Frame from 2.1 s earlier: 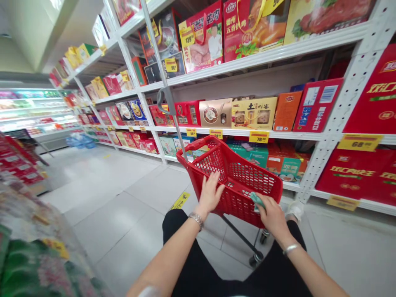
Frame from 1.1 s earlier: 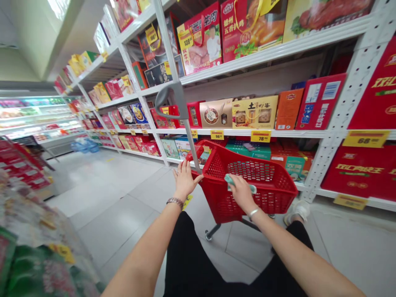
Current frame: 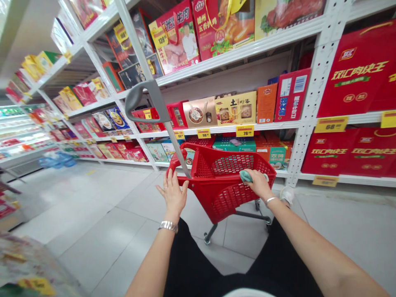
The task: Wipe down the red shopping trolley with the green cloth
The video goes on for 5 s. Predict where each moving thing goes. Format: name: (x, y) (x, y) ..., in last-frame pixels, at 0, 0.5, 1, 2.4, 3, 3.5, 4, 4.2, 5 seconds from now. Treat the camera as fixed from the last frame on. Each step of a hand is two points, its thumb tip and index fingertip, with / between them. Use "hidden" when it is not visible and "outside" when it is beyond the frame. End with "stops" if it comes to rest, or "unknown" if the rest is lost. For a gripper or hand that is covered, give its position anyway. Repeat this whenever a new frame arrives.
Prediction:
red shopping trolley: (223, 180) (224, 184) (223, 182) (218, 180) (206, 181) (204, 181) (215, 180) (216, 179) (223, 180)
green cloth: (246, 177) (243, 187) (224, 184) (244, 198) (226, 219) (242, 204) (223, 219) (229, 216) (230, 223)
left hand: (185, 182)/(177, 173) (210, 176)/(205, 168) (211, 176)/(204, 168) (215, 180)/(209, 177) (204, 190)/(203, 188) (212, 186)/(213, 189) (215, 188)/(209, 182) (221, 195)/(214, 186) (213, 200)/(208, 190)
right hand: (246, 181)/(244, 172) (246, 191)/(239, 181) (225, 190)/(220, 178) (251, 206)/(244, 192) (238, 226)/(223, 213) (251, 206)/(237, 200) (236, 224)/(219, 213) (244, 219)/(226, 211) (244, 226)/(228, 217)

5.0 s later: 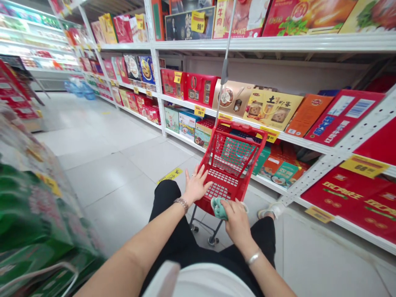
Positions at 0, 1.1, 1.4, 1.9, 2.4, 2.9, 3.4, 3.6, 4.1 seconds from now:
red shopping trolley: (228, 169) (235, 172) (244, 178) (246, 185) (241, 186) (235, 178) (226, 176) (224, 174) (223, 172)
green cloth: (219, 208) (238, 185) (229, 190) (213, 193) (262, 191) (214, 190) (264, 175) (276, 171) (278, 174)
left hand: (210, 182)/(209, 172) (211, 184)/(210, 178) (204, 179)/(201, 172) (195, 172)/(192, 165) (193, 172)/(191, 165) (212, 175)/(208, 169) (200, 168)/(200, 163) (201, 168)/(199, 161) (197, 163)/(198, 159)
right hand: (231, 216)/(219, 203) (248, 190)/(235, 182) (239, 194)/(230, 185) (226, 197)/(214, 187) (276, 196)/(262, 184) (223, 192)/(213, 183) (273, 181)/(260, 170) (282, 176)/(273, 167) (287, 179)/(275, 170)

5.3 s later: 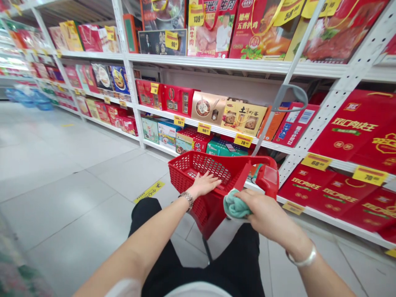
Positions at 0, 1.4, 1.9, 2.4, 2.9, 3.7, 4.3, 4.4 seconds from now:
red shopping trolley: (217, 186) (208, 178) (202, 176) (201, 175) (199, 176) (206, 179) (215, 177) (217, 177)
green cloth: (236, 205) (238, 196) (218, 195) (238, 170) (245, 157) (220, 186) (209, 207) (221, 208)
left hand: (219, 183)/(220, 180) (214, 173)/(215, 171) (214, 184)/(215, 174) (215, 186)/(211, 175) (210, 181)/(206, 172) (183, 161)/(186, 156) (194, 161)/(198, 156) (196, 160)/(200, 156)
right hand: (253, 213)/(233, 203) (253, 203)/(237, 193) (221, 204)/(215, 187) (236, 173)/(234, 167) (240, 154)/(240, 151) (223, 195)/(220, 182) (222, 213)/(209, 202) (234, 215)/(223, 204)

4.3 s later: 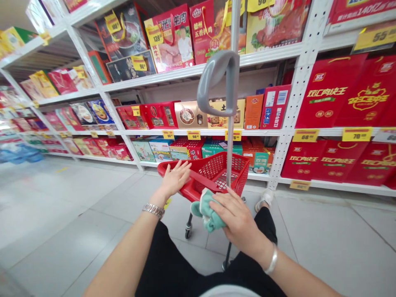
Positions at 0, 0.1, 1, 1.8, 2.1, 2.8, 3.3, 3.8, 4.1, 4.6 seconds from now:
red shopping trolley: (210, 180) (212, 179) (218, 183) (213, 188) (216, 190) (214, 188) (218, 186) (212, 185) stops
green cloth: (209, 211) (222, 209) (228, 183) (229, 187) (178, 193) (252, 187) (193, 189) (238, 186) (251, 185) (246, 195)
left hand: (188, 171)/(192, 165) (189, 169)/(193, 163) (197, 184)/(195, 171) (168, 167)/(160, 159) (165, 167)/(157, 160) (158, 162)/(150, 157) (163, 160)/(157, 157) (157, 159)/(152, 159) (154, 160)/(154, 159) (185, 204)/(179, 189)
right hand: (223, 214)/(207, 206) (236, 211)/(222, 204) (234, 189)/(222, 181) (233, 194)/(223, 184) (186, 200)/(176, 185) (253, 193)/(246, 185) (201, 195)/(191, 183) (244, 191)/(235, 183) (255, 189)/(249, 182) (251, 199)/(245, 190)

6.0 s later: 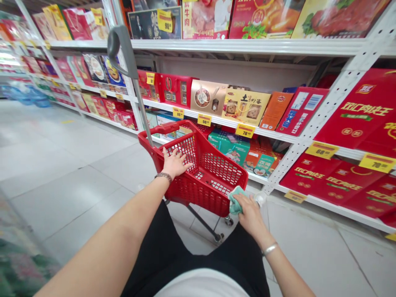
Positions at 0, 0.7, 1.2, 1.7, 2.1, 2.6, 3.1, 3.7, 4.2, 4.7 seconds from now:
red shopping trolley: (198, 169) (200, 168) (199, 167) (196, 160) (189, 161) (184, 167) (182, 165) (186, 170) (200, 166) (197, 169)
green cloth: (236, 200) (198, 180) (230, 201) (207, 192) (207, 193) (221, 184) (192, 208) (219, 203) (200, 204) (235, 195)
left hand: (192, 162)/(188, 157) (195, 163)/(191, 157) (193, 163)/(191, 157) (208, 172)/(204, 165) (195, 176)/(193, 169) (191, 184)/(190, 174) (184, 180)/(181, 174) (187, 182)/(183, 176) (207, 174)/(203, 175) (210, 182)/(204, 176)
right hand: (243, 215)/(230, 197) (205, 189)/(198, 174) (237, 211)/(224, 191) (214, 203)/(206, 184) (217, 202)/(203, 190) (229, 191)/(217, 185) (198, 213)/(188, 206) (228, 206)/(213, 199) (206, 214)/(198, 195) (244, 200)/(230, 192)

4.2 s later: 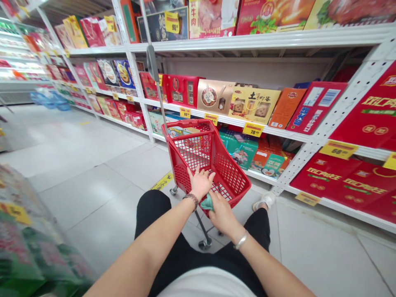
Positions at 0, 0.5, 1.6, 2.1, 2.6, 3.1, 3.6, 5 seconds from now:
red shopping trolley: (207, 165) (205, 168) (215, 169) (213, 166) (216, 171) (214, 173) (212, 174) (207, 161)
green cloth: (207, 202) (243, 195) (251, 202) (228, 180) (236, 177) (221, 178) (252, 176) (251, 154)
left hand: (214, 173)/(210, 173) (218, 181)/(211, 175) (215, 167)/(208, 164) (234, 180)/(236, 172) (165, 149)/(167, 151) (179, 154)/(182, 146) (180, 156)/(182, 143) (214, 182)/(200, 159)
right hand: (214, 213)/(206, 194) (253, 200)/(238, 192) (259, 206)/(245, 195) (233, 183)/(226, 174) (241, 183)/(232, 174) (226, 184)/(215, 173) (252, 182)/(249, 170) (246, 154)/(244, 153)

